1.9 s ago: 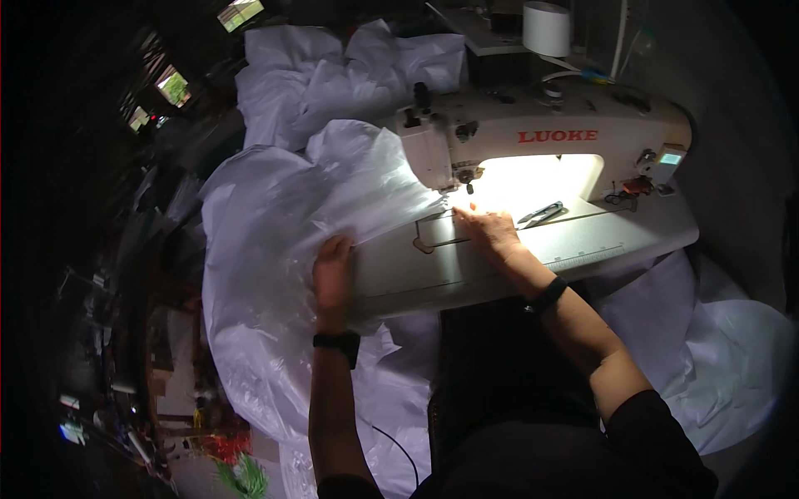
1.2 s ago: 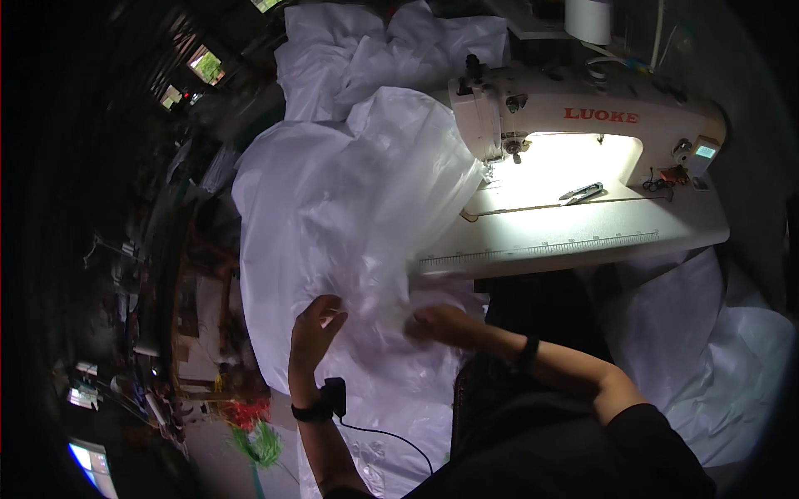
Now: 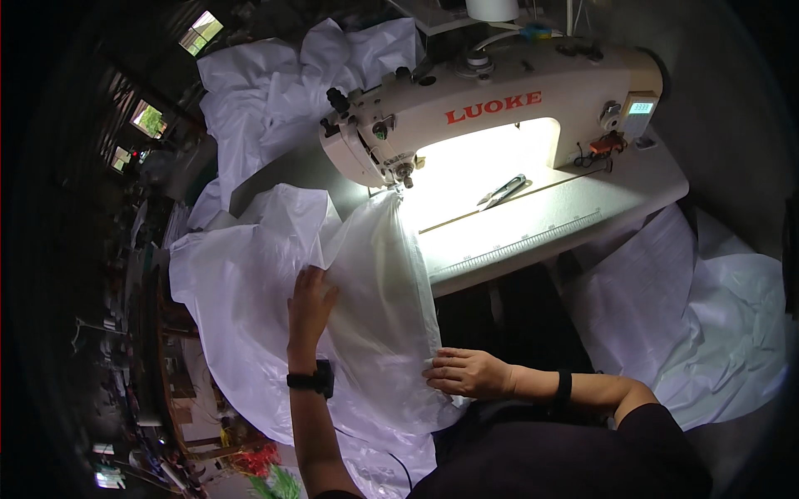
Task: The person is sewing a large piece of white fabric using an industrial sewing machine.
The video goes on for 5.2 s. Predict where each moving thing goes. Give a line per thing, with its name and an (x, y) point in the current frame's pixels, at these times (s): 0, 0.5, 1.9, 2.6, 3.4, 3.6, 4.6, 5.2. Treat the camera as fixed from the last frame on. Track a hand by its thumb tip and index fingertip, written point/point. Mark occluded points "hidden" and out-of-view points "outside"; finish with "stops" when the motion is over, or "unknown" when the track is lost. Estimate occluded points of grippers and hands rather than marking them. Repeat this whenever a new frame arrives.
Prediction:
large white translucent fabric sheet: (327, 312) (326, 303) (318, 303) (314, 310) (322, 307) (330, 308) (329, 317) (318, 280)
left hand: (336, 289)/(324, 266) (334, 277)/(319, 256) (467, 339)/(474, 328) (433, 356)/(435, 353) (293, 325)/(271, 311) (282, 321)/(261, 308) (300, 319)/(271, 299) (292, 262)/(279, 248)
right hand: (447, 389)/(432, 383) (449, 363)/(439, 355) (451, 251)/(448, 237) (440, 282)/(442, 278) (454, 380)/(444, 370) (488, 410)/(478, 404) (486, 400)/(468, 395) (437, 355)/(422, 347)

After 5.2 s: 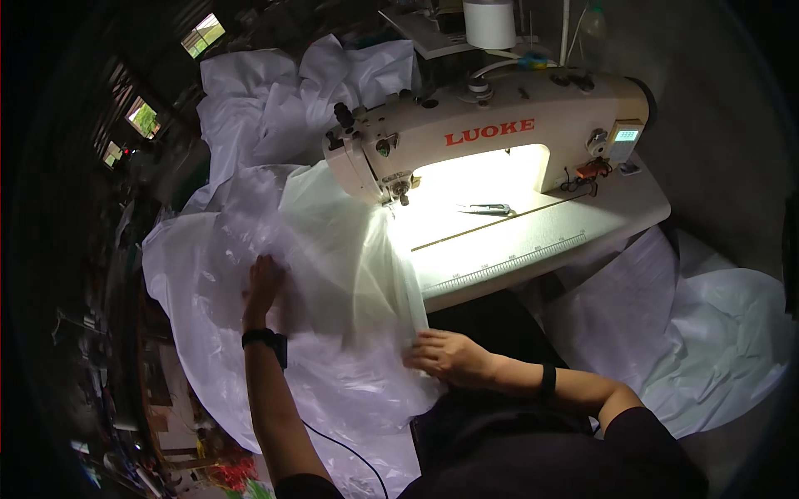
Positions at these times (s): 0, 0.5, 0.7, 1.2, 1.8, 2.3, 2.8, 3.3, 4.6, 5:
large white translucent fabric sheet: (306, 293) (306, 284) (305, 301) (318, 308) (314, 330) (300, 337) (296, 349) stops
metal thread snips: (487, 210) (487, 210) (487, 210) (487, 210) (487, 210) (467, 205) (430, 371) (407, 413) (426, 408) (429, 412)
left hand: (279, 275)/(266, 260) (266, 306)/(254, 281) (311, 377)/(274, 354) (242, 329)/(233, 314) (449, 408)/(445, 390) (426, 429)/(421, 411) (397, 440)/(392, 431) (400, 445)/(395, 434) (404, 448)/(401, 439) (403, 453)/(399, 444)
right hand: (424, 371)/(410, 363) (444, 322)/(437, 285) (445, 353)/(436, 336) (482, 409)/(473, 409) (484, 404)/(476, 393) (492, 214)/(489, 213) (442, 370)/(425, 369) (426, 412)/(431, 399) (440, 408)/(448, 394) (446, 412)/(454, 397)

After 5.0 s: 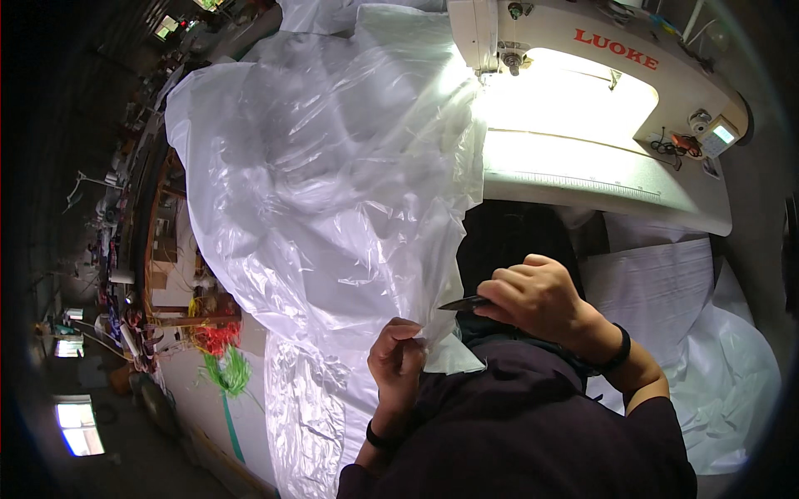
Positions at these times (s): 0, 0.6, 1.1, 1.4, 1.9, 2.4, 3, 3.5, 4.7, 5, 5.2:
large white translucent fabric sheet: (331, 193) (353, 182) (360, 188) (358, 189) (347, 177) (341, 142) (334, 153) (349, 163) (356, 144) (344, 112) (338, 94)
metal thread snips: (466, 303) (486, 355) (476, 388) (474, 352) (469, 293) (463, 238) (516, 225) hidden hidden (473, 204) hidden
left hand: (412, 346)/(414, 334) (456, 366)/(466, 357) (443, 393)/(451, 384) (383, 353)/(387, 337) (229, 314)/(235, 281) (240, 213)/(238, 211) (267, 219)/(270, 214) (281, 261)/(280, 254) (258, 195)/(254, 185) (274, 139)/(280, 141) (289, 120)/(297, 120)
right hand: (479, 311)/(496, 297) (489, 337)/(476, 333) (481, 378)/(480, 374) (494, 381)/(492, 377) (466, 340)/(468, 333) (468, 240)/(468, 230) (502, 229)/(503, 210) (471, 305)/(473, 306) (483, 267)/(485, 265) (480, 201)/(481, 195) (484, 160)/(482, 156)

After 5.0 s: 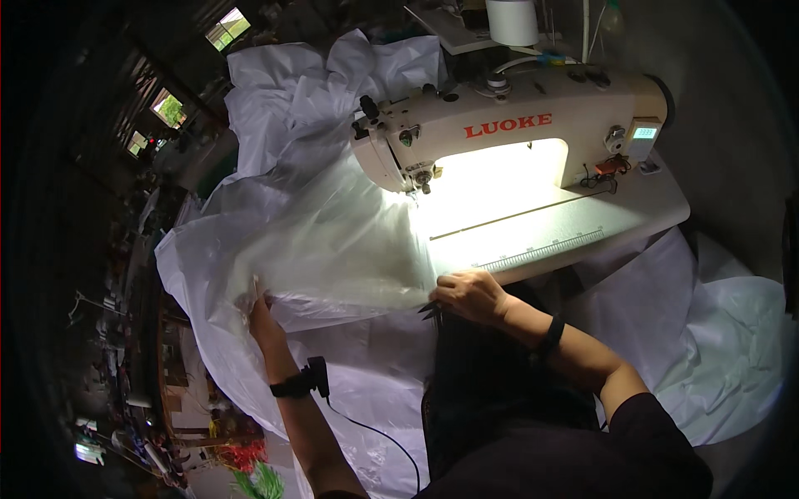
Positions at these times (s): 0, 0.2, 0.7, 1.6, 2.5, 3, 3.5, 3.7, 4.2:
large white translucent fabric sheet: (306, 256) (298, 239) (286, 236) (298, 235) (287, 241) (282, 245) (308, 302) (318, 294) (328, 323)
metal thread snips: (432, 308) hidden hidden (434, 235) (444, 219) (492, 195) stops
left hand: (256, 285)/(261, 284) (264, 265)/(271, 262) (367, 312)/(375, 292) (399, 246)/(420, 228) (393, 234)/(409, 210) (255, 323)/(225, 301) (324, 394)/(323, 378) (320, 298)/(300, 269) (249, 328)/(253, 321)
right hand: (438, 303)/(438, 297) (433, 265)/(430, 263) (451, 251)/(437, 246) (448, 234)/(429, 225) (450, 219)/(438, 211) (426, 298)/(423, 290) (403, 365)/(393, 362) (406, 363)/(394, 356) (442, 365)/(430, 355)

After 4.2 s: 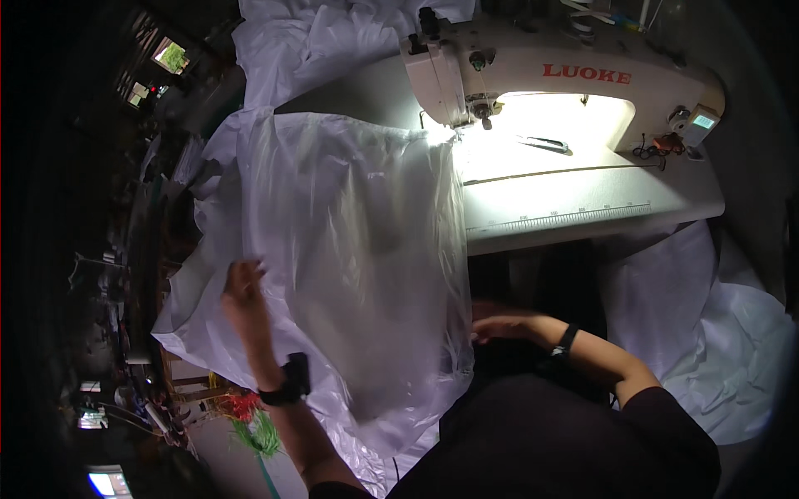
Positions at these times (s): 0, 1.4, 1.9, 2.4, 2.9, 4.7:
large white translucent fabric sheet: (343, 268) (366, 259) (370, 260) (363, 258) (357, 245) (373, 237)
left hand: (255, 276)/(259, 268) (468, 298)/(474, 282) (455, 245)/(463, 214) (462, 227)/(481, 208) (398, 214)/(391, 183) (407, 327)/(400, 337)
right hand: (467, 321)/(453, 309) (519, 325)/(519, 312) (538, 311)/(538, 283) (537, 322)/(528, 288) (482, 282)/(479, 252) (524, 346)/(515, 303)

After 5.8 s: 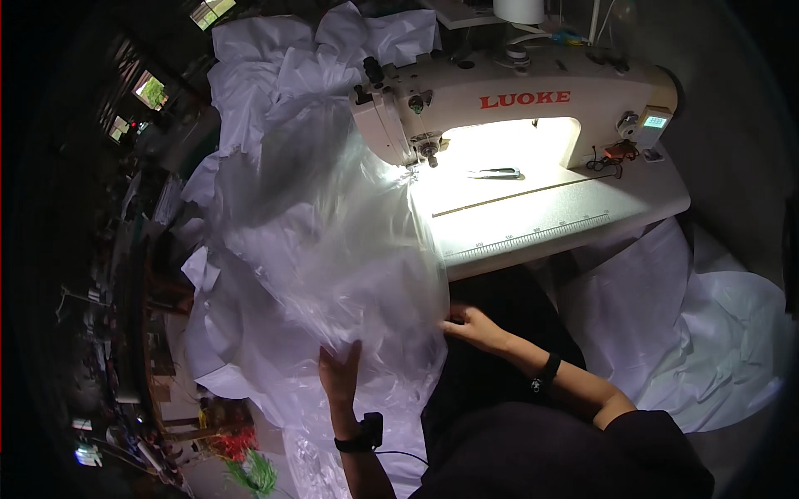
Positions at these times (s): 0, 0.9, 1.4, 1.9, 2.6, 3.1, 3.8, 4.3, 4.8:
large white translucent fabric sheet: (325, 256) (332, 268) (304, 245) (305, 244) (300, 255) (298, 251) (310, 274) (319, 274) (318, 279)
metal thread snips: (494, 173) (494, 173) (494, 173) (494, 173) (489, 171) (413, 205) (430, 212) (416, 243) (457, 208)
left hand: (346, 347)/(314, 337) (255, 327)/(234, 326) (264, 270)/(252, 274) (263, 267)/(253, 268) (267, 338)/(250, 338) (274, 350)/(252, 348) (285, 395)/(265, 394) (307, 429)/(300, 428) (306, 431)/(289, 424)
right hand: (438, 326)/(435, 320) (472, 313)/(458, 276) (431, 247)/(429, 219) (407, 234)/(404, 207) (497, 184)/(506, 168) (424, 218)/(434, 207) (438, 227)/(448, 220) (436, 250)/(413, 230) (468, 217)/(457, 201)

